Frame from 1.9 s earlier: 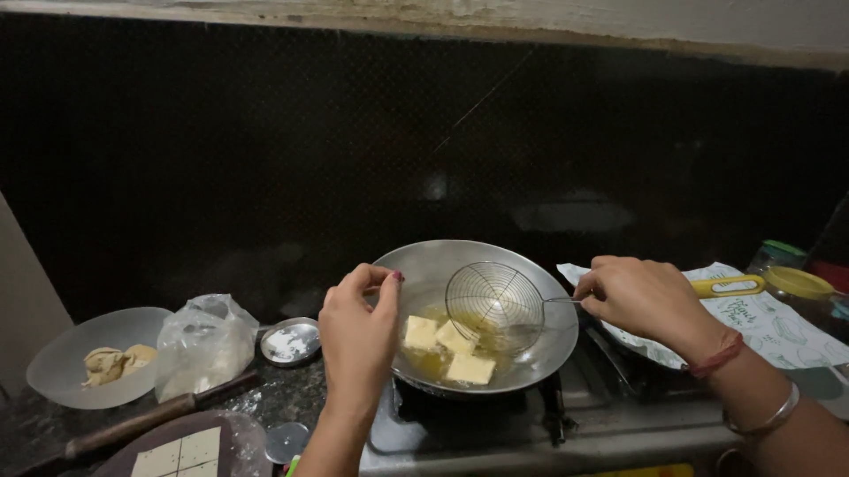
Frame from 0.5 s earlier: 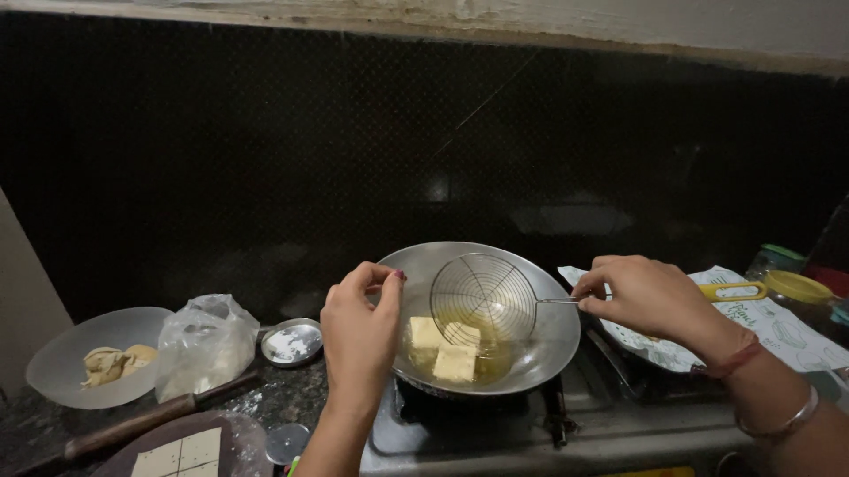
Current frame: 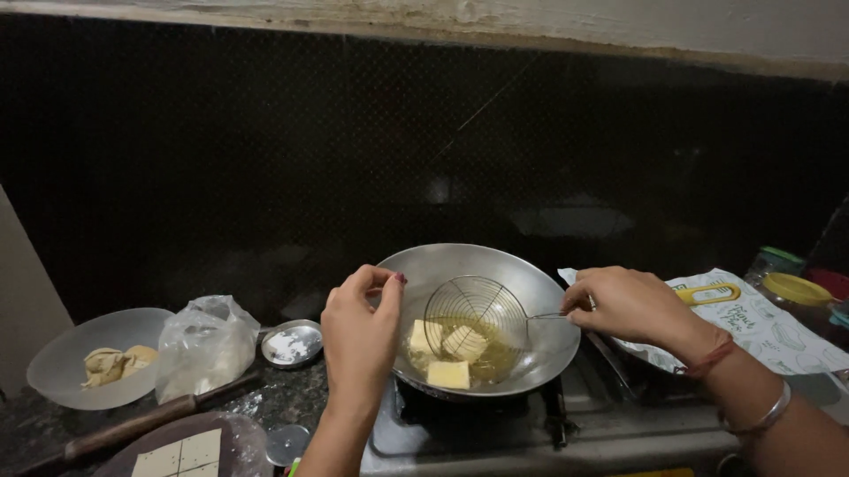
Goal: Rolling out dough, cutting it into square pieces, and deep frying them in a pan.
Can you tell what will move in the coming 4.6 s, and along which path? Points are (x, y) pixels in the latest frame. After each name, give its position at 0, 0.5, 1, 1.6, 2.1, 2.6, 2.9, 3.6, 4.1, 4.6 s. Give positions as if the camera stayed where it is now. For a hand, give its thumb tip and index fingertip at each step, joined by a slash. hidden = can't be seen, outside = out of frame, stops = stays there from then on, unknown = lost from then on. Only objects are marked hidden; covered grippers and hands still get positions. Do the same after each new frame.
wire skimmer with yellow handle: (478, 322) (462, 317) (475, 316) (503, 250) (646, 274) (667, 293) (668, 302) (665, 294) stops
pale dough square: (466, 343) (492, 352) stops
left hand: (395, 276)/(395, 283) (393, 280)/(393, 284) (395, 281)/(394, 286) (432, 274)/(427, 264) (576, 236)/(550, 231) (566, 247)/(537, 243) (554, 249)/(526, 245) (527, 253)/(501, 252) (521, 259)/(495, 256) (520, 261)/(497, 259)
right hand: (572, 319)/(568, 315) (567, 317)/(567, 310) (569, 315)/(570, 310) (601, 285)/(601, 277) (734, 321)/(741, 330) (722, 343)/(734, 355) (717, 353)/(723, 359) (654, 334)/(664, 321) (656, 326)/(663, 323) (652, 352)/(659, 319)

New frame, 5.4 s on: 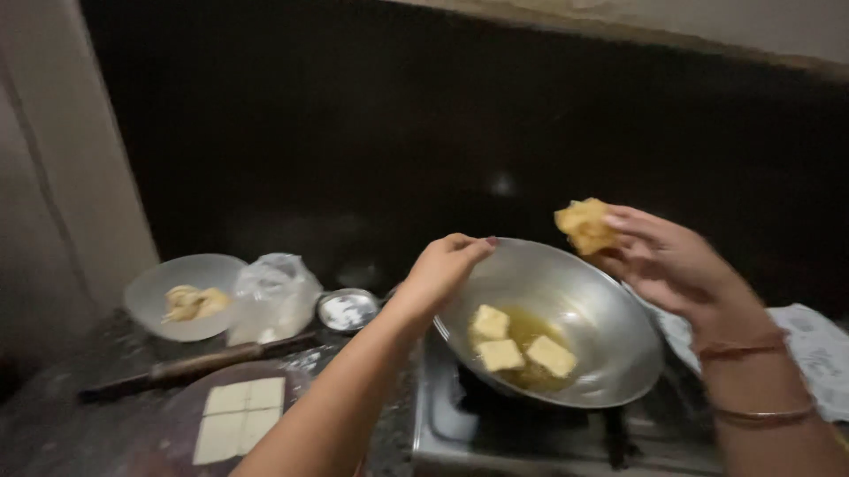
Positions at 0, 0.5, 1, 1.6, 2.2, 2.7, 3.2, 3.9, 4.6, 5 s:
golden fried dough piece: (588, 227) (316, 363) (280, 398) (284, 394) (287, 394) (290, 397) (299, 396) (294, 394) (263, 395) (252, 391)
left hand: (491, 244)/(484, 254) (294, 351)/(310, 359) (264, 383)/(277, 382) (251, 384)/(268, 378) (252, 382)/(268, 378) (255, 380)/(275, 377) (274, 406)/(282, 379) (262, 412)/(278, 374) (256, 377)/(286, 385) (233, 371)/(268, 370)
right hand: (613, 214)/(589, 213) (326, 356)/(318, 351) (284, 379)/(280, 381) (308, 383)/(299, 384) (309, 386)/(305, 380) (301, 381)/(301, 383) (317, 390)/(304, 386) (319, 390)/(309, 387) (265, 402)/(268, 379) (262, 389)/(262, 382)

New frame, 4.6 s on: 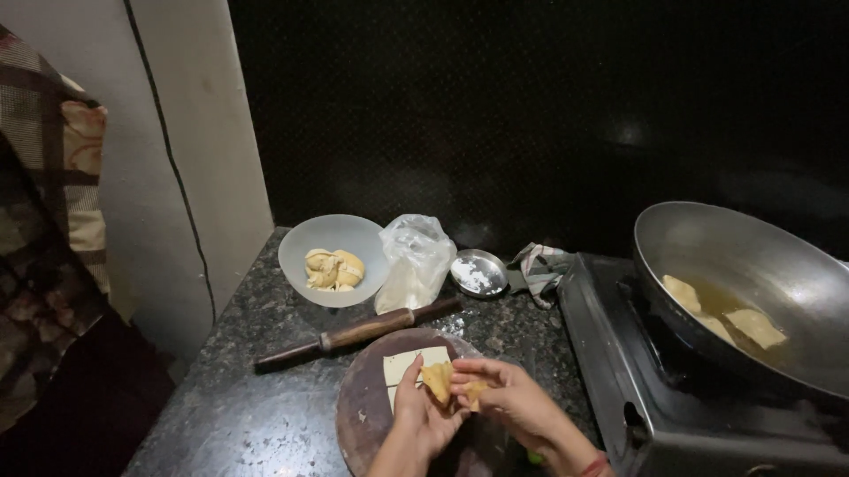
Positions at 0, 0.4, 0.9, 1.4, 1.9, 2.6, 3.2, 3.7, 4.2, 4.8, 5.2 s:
golden fried dough piece: (439, 380) (419, 375) (424, 381) (422, 383) (422, 379) (530, 260) outside outside (837, 352) stops
left hand: (418, 359)/(454, 368) (397, 354)/(434, 352) (405, 355)/(439, 355) (405, 356)/(441, 351) (408, 352)/(442, 346) (523, 225)/(577, 232) outside outside outside outside outside
right hand: (473, 395)/(456, 365) (469, 380)/(454, 370) (475, 368)/(460, 365) (486, 354)/(460, 365) (485, 358)/(466, 363) (640, 284)/(599, 258) outside outside outside outside outside

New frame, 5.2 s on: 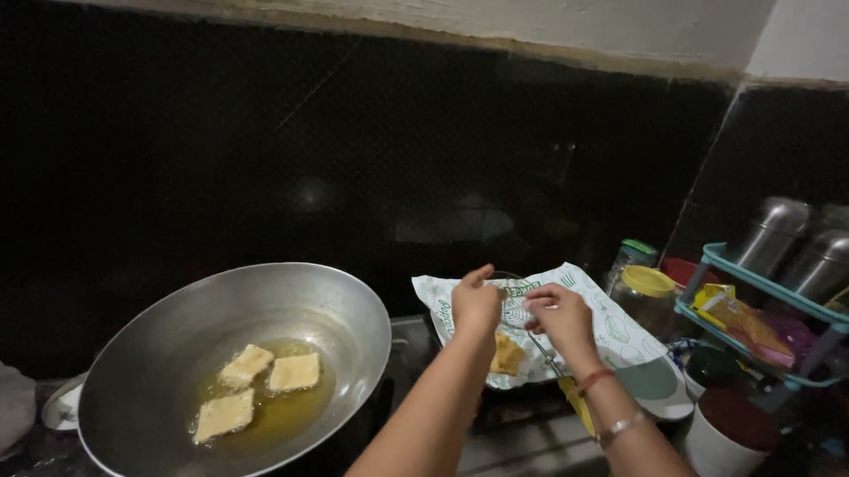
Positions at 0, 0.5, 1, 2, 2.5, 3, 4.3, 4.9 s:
wire skimmer with yellow handle: (515, 302) (515, 302) (504, 310) (239, 334) (246, 349) (238, 329) (275, 312) (271, 320)
pale dough square: (295, 372) (295, 372) (295, 372) (295, 372) (295, 372) (295, 372) (295, 372) (269, 378)
pale dough square: (224, 415) (224, 415) (224, 415) (224, 415) (224, 415) (135, 420) outside outside
left hand: (502, 289)/(487, 267) (513, 282)/(510, 249) (297, 249)/(296, 197) outside/(10, 278) outside/(5, 285) outside/(2, 295) outside/(1, 298) outside/(3, 307)
right hand: (529, 304)/(525, 297) (538, 332)/(546, 308) (545, 366)/(552, 364) (335, 373)/(341, 353) (353, 392)/(355, 372) (349, 388)/(354, 370) (359, 353)/(355, 332) (352, 366)/(353, 343)

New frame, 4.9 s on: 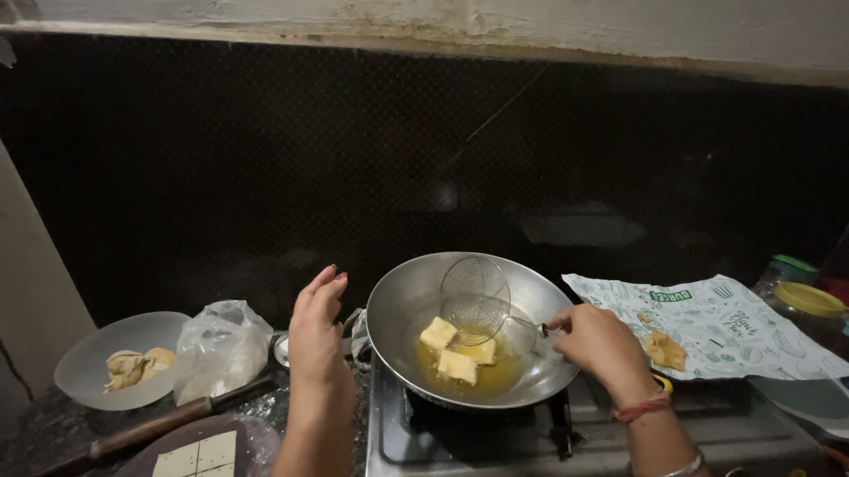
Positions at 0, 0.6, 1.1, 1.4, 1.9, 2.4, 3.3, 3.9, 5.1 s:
wire skimmer with yellow handle: (475, 299) (454, 282) (509, 304) (503, 305) (468, 293) (454, 329) (474, 314) (467, 326) (465, 301)
pale dough square: (439, 334) (439, 334) (439, 334) (439, 334) (439, 334) (439, 334) (472, 348) stops
pale dough square: (478, 348) (472, 343) (472, 343) (472, 343) (440, 353) (449, 356) (470, 330) (472, 333) (451, 349)
left hand: (334, 279)/(331, 267) (336, 281)/(330, 267) (341, 279)/(338, 266) (346, 277)/(343, 262) (346, 279)/(341, 265) stops
right hand: (559, 347)/(553, 326) (562, 344)/(552, 324) (599, 349)/(591, 336) (590, 354)/(585, 340) (571, 354)/(564, 335) (567, 369)/(554, 350) (583, 358)/(570, 337) (580, 360)/(568, 342) (572, 353)/(554, 333)

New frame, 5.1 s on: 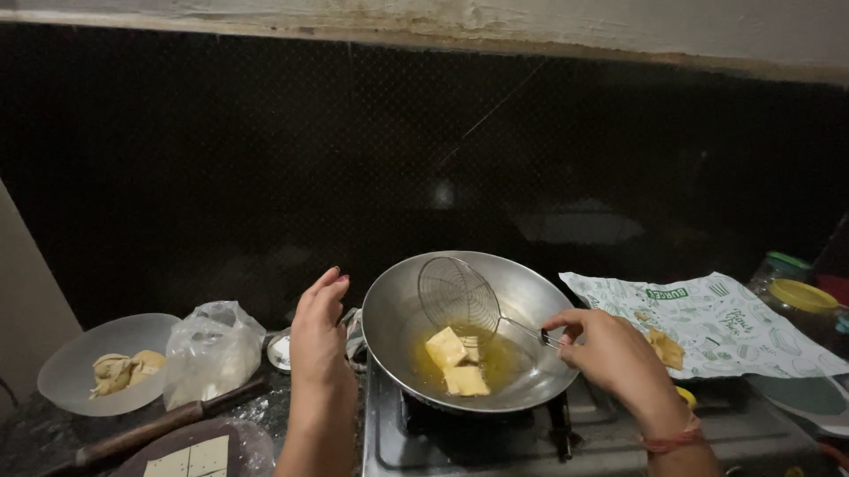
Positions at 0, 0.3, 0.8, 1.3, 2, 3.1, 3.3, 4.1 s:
wire skimmer with yellow handle: (459, 299) (459, 310) (463, 297) (462, 315) (464, 294) (588, 237) (618, 238) (618, 309)
pale dough square: (446, 347) (447, 372) stops
left hand: (337, 281)/(334, 270) (339, 281)/(336, 265) (341, 279)/(338, 266) (342, 282)/(340, 266) (354, 283)/(351, 268) (435, 271)/(415, 257) (441, 272)/(419, 258) (424, 284)/(402, 269)
right hand: (567, 351)/(548, 330) (565, 356)/(548, 336) (571, 344)/(557, 325) (574, 356)/(561, 338) (584, 346)/(572, 330) (680, 323)/(671, 307) (704, 323)/(695, 304) (690, 359)/(687, 341)

